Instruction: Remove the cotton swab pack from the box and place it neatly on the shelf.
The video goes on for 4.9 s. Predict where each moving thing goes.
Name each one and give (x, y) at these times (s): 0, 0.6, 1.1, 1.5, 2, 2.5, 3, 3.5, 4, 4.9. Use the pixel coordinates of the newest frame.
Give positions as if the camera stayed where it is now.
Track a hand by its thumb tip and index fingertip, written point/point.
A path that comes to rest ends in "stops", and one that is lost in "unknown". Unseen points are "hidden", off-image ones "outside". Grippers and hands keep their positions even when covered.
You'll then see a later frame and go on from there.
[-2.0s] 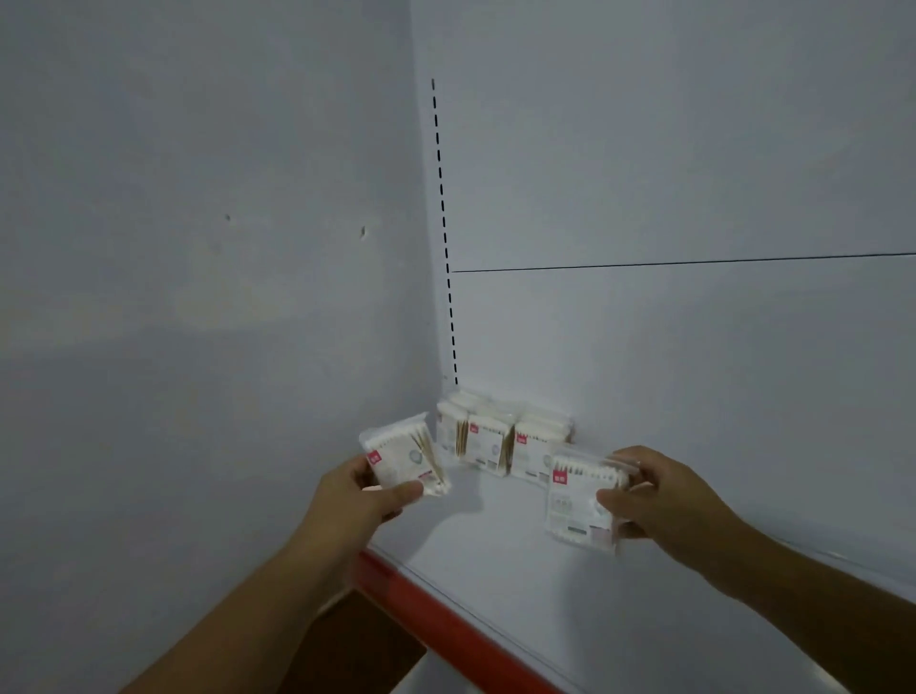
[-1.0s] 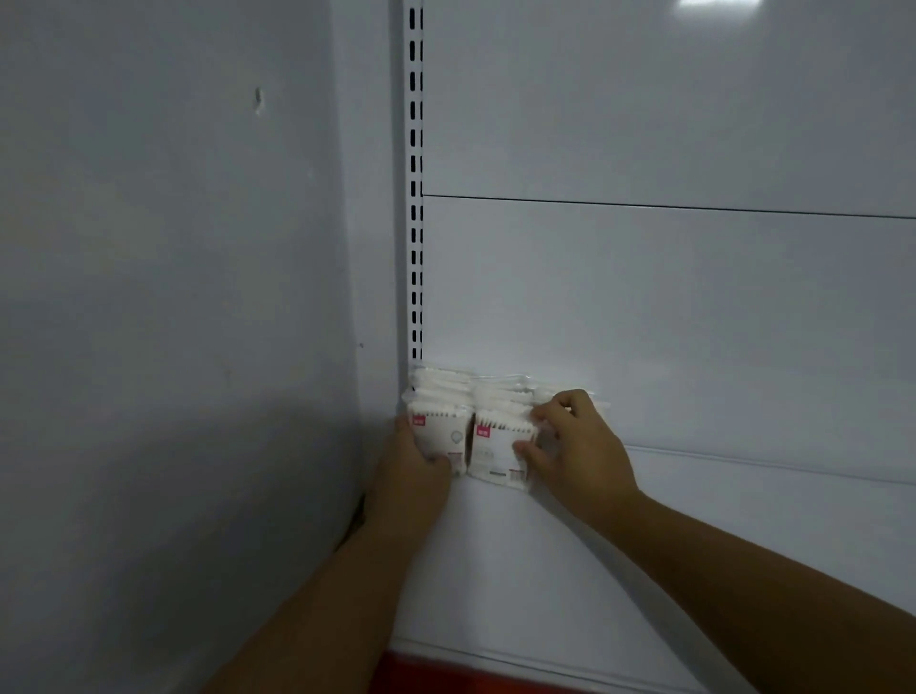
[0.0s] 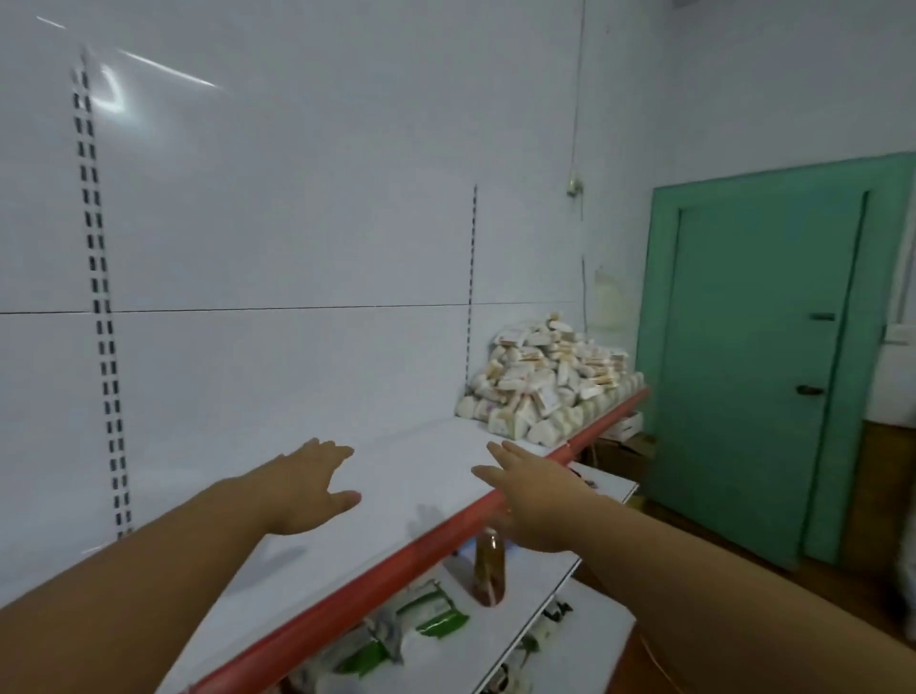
white cotton swab pack: hidden (549, 389) (553, 393) (559, 372) (549, 370) (499, 400) (247, 577) outside hidden hidden
white cotton swab pack: hidden hidden (598, 384) (592, 391) (604, 364) (516, 389) (302, 500) outside outside hidden
left hand: (361, 484)/(349, 436) (537, 401)/(530, 386) (555, 392)/(538, 377) (551, 379)/(550, 365) (536, 375)/(531, 370) (474, 395)/(470, 386) (236, 592)/(213, 576) outside unknown
right hand: (482, 512)/(468, 455) (624, 462)/(606, 426) (603, 406)/(590, 384) (591, 396)/(580, 385) (603, 354)/(604, 345) (515, 386)/(505, 384) (301, 483)/(282, 492) outside outside outside

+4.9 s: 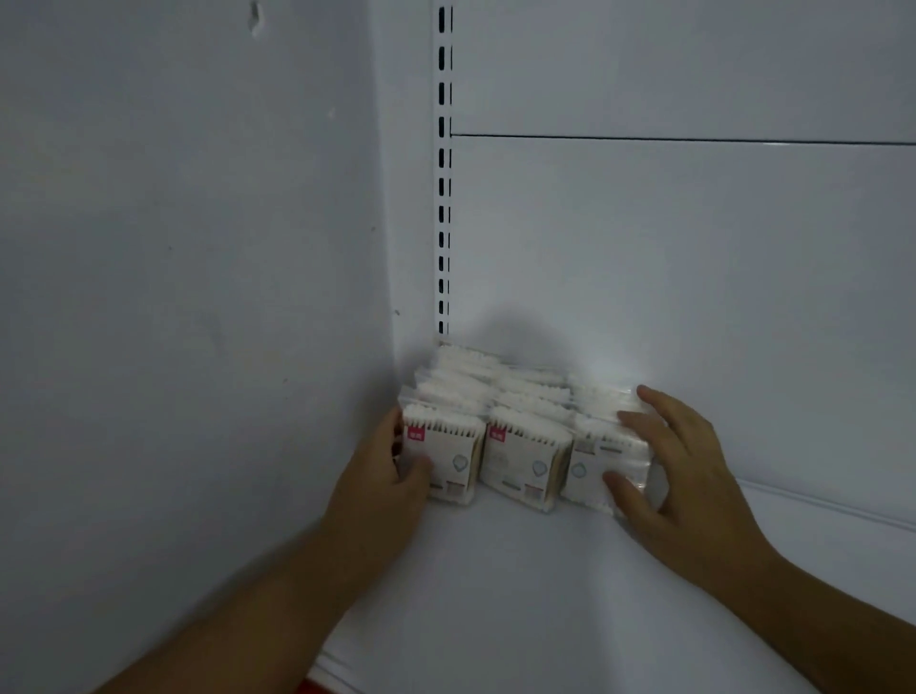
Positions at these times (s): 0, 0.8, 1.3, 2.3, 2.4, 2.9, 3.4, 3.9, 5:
white cotton swab pack: (439, 454) hidden hidden hidden hidden hidden (644, 553) (644, 553) hidden
white cotton swab pack: (605, 465) hidden hidden hidden hidden hidden (732, 514) (732, 514) hidden
left hand: (420, 458)/(439, 420) outside unknown

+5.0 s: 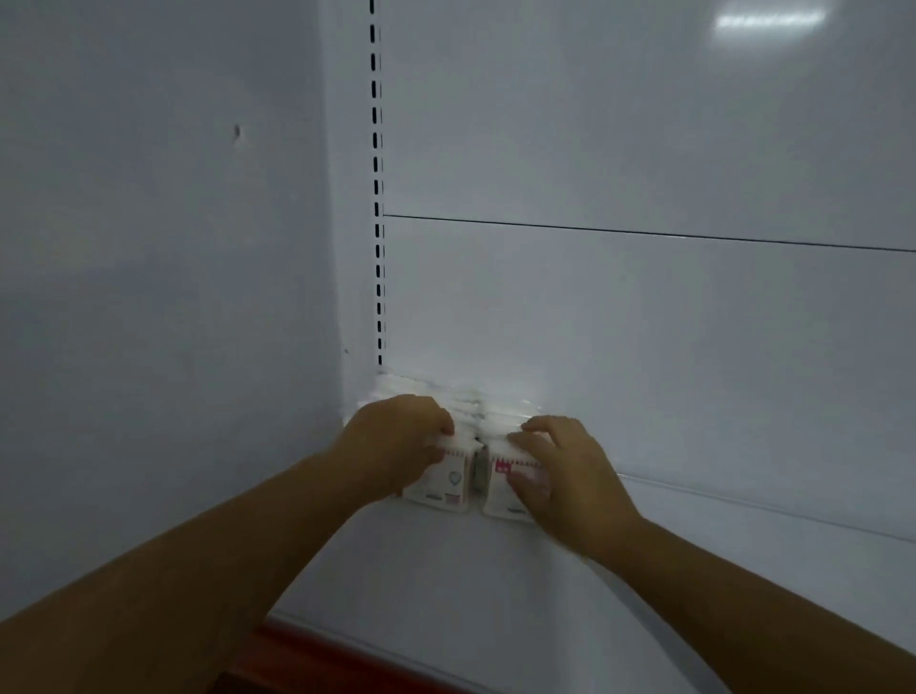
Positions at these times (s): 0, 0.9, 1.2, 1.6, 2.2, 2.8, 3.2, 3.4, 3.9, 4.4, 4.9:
white cotton swab pack: (442, 471) hidden hidden hidden hidden hidden hidden hidden hidden (472, 498) (472, 498)
white cotton swab pack: (512, 479) hidden hidden hidden hidden hidden hidden hidden hidden (444, 469) (444, 469)
left hand: (446, 443)/(452, 419) outside unknown
right hand: (508, 483)/(514, 441) outside unknown

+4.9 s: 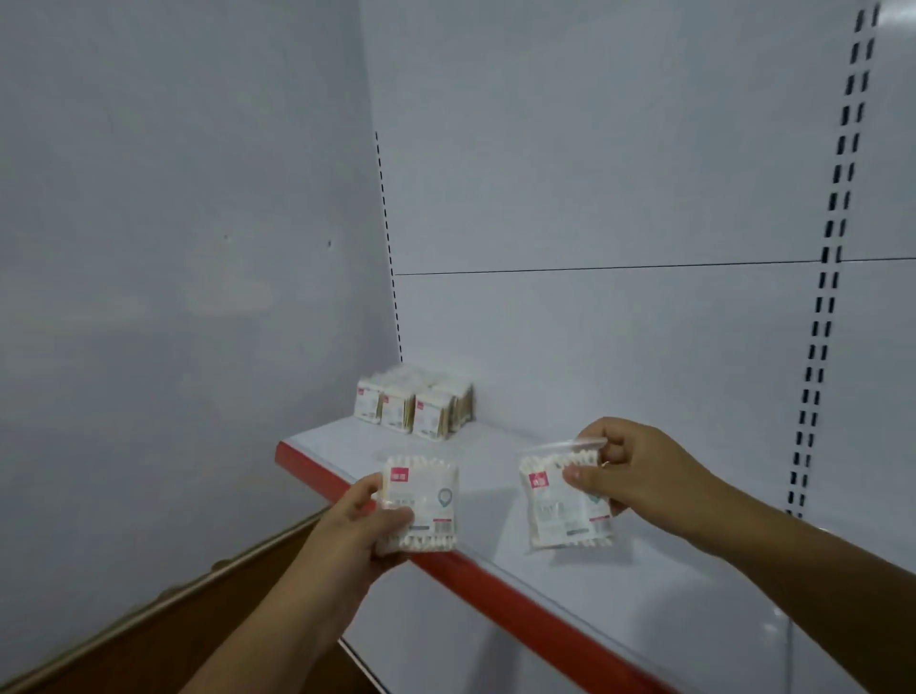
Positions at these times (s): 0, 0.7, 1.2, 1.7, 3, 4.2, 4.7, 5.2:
white cotton swab pack: (419, 504) (338, 404) (366, 406) (357, 398) stops
white cotton swab pack: (567, 497) (407, 409) (371, 404) hidden hidden hidden hidden hidden
left hand: (414, 514)/(415, 479) (323, 413)/(328, 398) (353, 409)/(362, 400) (437, 368)/(447, 338) unknown
right hand: (562, 469)/(573, 463) (416, 405)/(428, 399) (389, 412)/(401, 400) (529, 448)/(553, 418) unknown

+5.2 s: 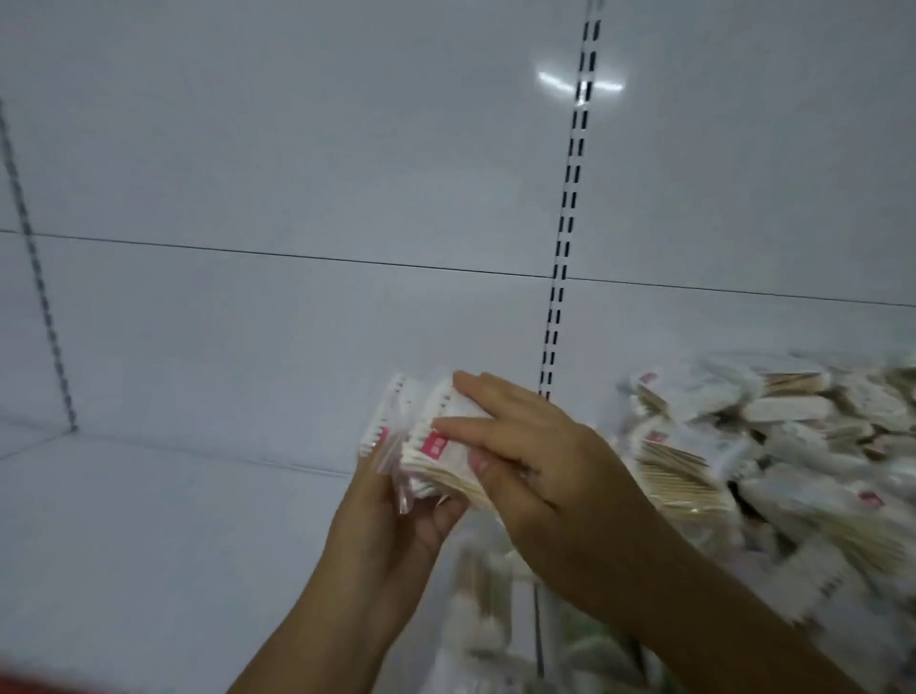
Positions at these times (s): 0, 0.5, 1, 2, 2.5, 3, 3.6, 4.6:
white cotton swab pack: (386, 424) outside outside outside outside outside outside hidden
white cotton swab pack: (233, 428) outside outside outside outside outside outside hidden
white cotton swab pack: (452, 442) outside outside outside outside outside outside hidden
left hand: (414, 425)/(453, 407) outside outside outside outside outside outside outside
right hand: (462, 446)/(423, 412) outside outside outside outside outside outside outside

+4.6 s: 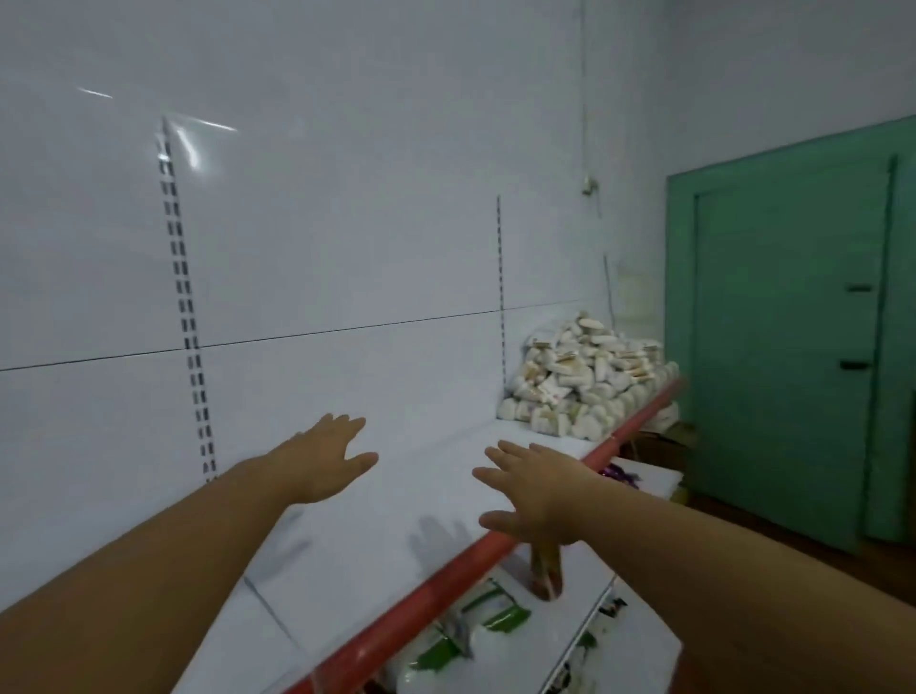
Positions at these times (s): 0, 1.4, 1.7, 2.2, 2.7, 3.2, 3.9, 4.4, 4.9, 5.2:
white cotton swab pack: hidden (562, 331) (555, 336) (537, 343) (527, 335) (520, 344) (476, 391) (206, 652) hidden hidden
white cotton swab pack: hidden (572, 351) (572, 351) (567, 350) (547, 342) (538, 354) (501, 389) (310, 563) outside hidden
white cotton swab pack: hidden (581, 358) (581, 358) (581, 358) (581, 358) (573, 379) (513, 370) (368, 480) outside outside
left hand: (374, 447)/(361, 411) (561, 353)/(563, 350) (554, 342)/(554, 343) (531, 340)/(531, 338) (537, 336)/(531, 331) (532, 347)/(523, 346) (494, 374)/(482, 384) (310, 573)/(263, 584) outside unknown
right hand: (478, 511)/(471, 455) (581, 343)/(571, 326) (561, 339)/(552, 333) (565, 355)/(553, 342) (551, 349)/(541, 334) (573, 386)/(554, 370) (497, 362)/(490, 353) (340, 471)/(334, 454) outside outside

